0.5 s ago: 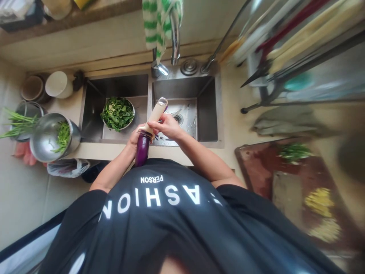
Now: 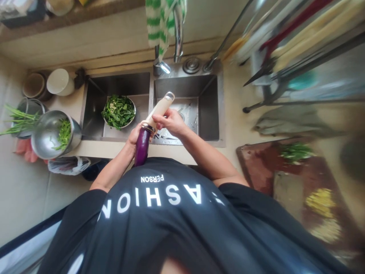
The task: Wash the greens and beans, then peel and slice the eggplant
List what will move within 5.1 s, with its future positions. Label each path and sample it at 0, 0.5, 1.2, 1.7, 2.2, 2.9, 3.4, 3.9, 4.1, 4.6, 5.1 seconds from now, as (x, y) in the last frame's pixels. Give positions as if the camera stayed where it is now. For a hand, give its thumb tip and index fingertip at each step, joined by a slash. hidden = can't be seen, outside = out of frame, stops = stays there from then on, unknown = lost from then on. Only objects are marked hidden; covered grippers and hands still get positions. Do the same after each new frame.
long eggplant: (144, 139) (144, 139) (143, 138) (141, 136) (144, 139) (140, 138) (149, 132) (140, 131) (143, 136) stops
cream-handled vegetable peeler: (158, 111) (158, 113) (158, 112) (159, 113) (160, 114) (186, 102) (165, 110) (172, 109) (159, 113) (166, 109) (177, 102)

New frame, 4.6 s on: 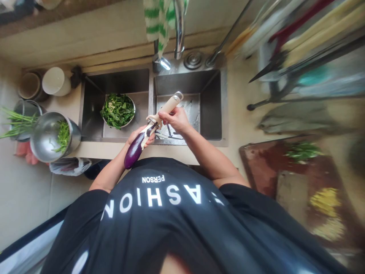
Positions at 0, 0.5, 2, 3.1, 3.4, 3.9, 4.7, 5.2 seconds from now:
long eggplant: (143, 137) (142, 139) (131, 112) (144, 141) (144, 142) (143, 141) stops
cream-handled vegetable peeler: (167, 109) (178, 100) (175, 119) (164, 112) (161, 110) (165, 105) (167, 105) (176, 110)
left hand: (148, 125)/(156, 131) (146, 130)/(157, 135) (135, 106)/(135, 103) (155, 135)/(157, 131) (155, 137)/(157, 131) (152, 139)/(155, 131) (151, 142)/(156, 132) (144, 145)/(149, 135)
right hand: (156, 112)/(161, 115) (168, 100)/(174, 106) (176, 111)/(170, 120) unknown

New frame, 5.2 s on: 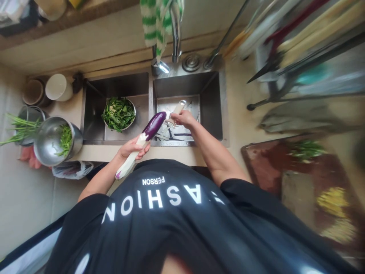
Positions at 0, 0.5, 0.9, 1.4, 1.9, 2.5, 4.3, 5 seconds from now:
cream-handled vegetable peeler: (176, 112) (161, 115) (169, 106) (179, 113) (164, 114) (164, 113) (171, 106) (164, 112)
left hand: (145, 147)/(150, 137) (158, 139)/(156, 134) (155, 144)/(156, 135) (148, 149)/(151, 139) (157, 140)/(155, 130) (157, 142)/(156, 133) (152, 143)/(154, 125) (154, 136)/(154, 129)
right hand: (168, 111)/(175, 114) (151, 119)/(158, 120) (158, 107)/(165, 114) (169, 113)/(176, 116) (154, 115)/(160, 119) (152, 116)/(161, 118) (162, 105)/(168, 112) (153, 115)/(157, 118)

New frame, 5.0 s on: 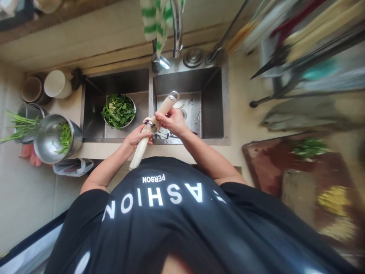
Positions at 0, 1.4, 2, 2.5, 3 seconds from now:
cream-handled vegetable peeler: (164, 110) (165, 107) (182, 104) (177, 105) (170, 106)
left hand: (154, 134)/(153, 127) (153, 131)/(155, 124) (146, 131)/(152, 126) (153, 129)/(155, 128) (154, 126)/(156, 129)
right hand: (152, 112)/(157, 116) (153, 111)/(159, 113) (171, 105)/(177, 112) unknown

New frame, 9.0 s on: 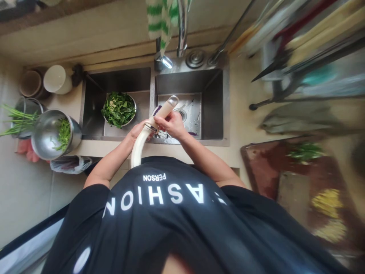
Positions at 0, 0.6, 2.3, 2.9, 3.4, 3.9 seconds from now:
cream-handled vegetable peeler: hidden (171, 106) (184, 97) (182, 97) (178, 100) (170, 109)

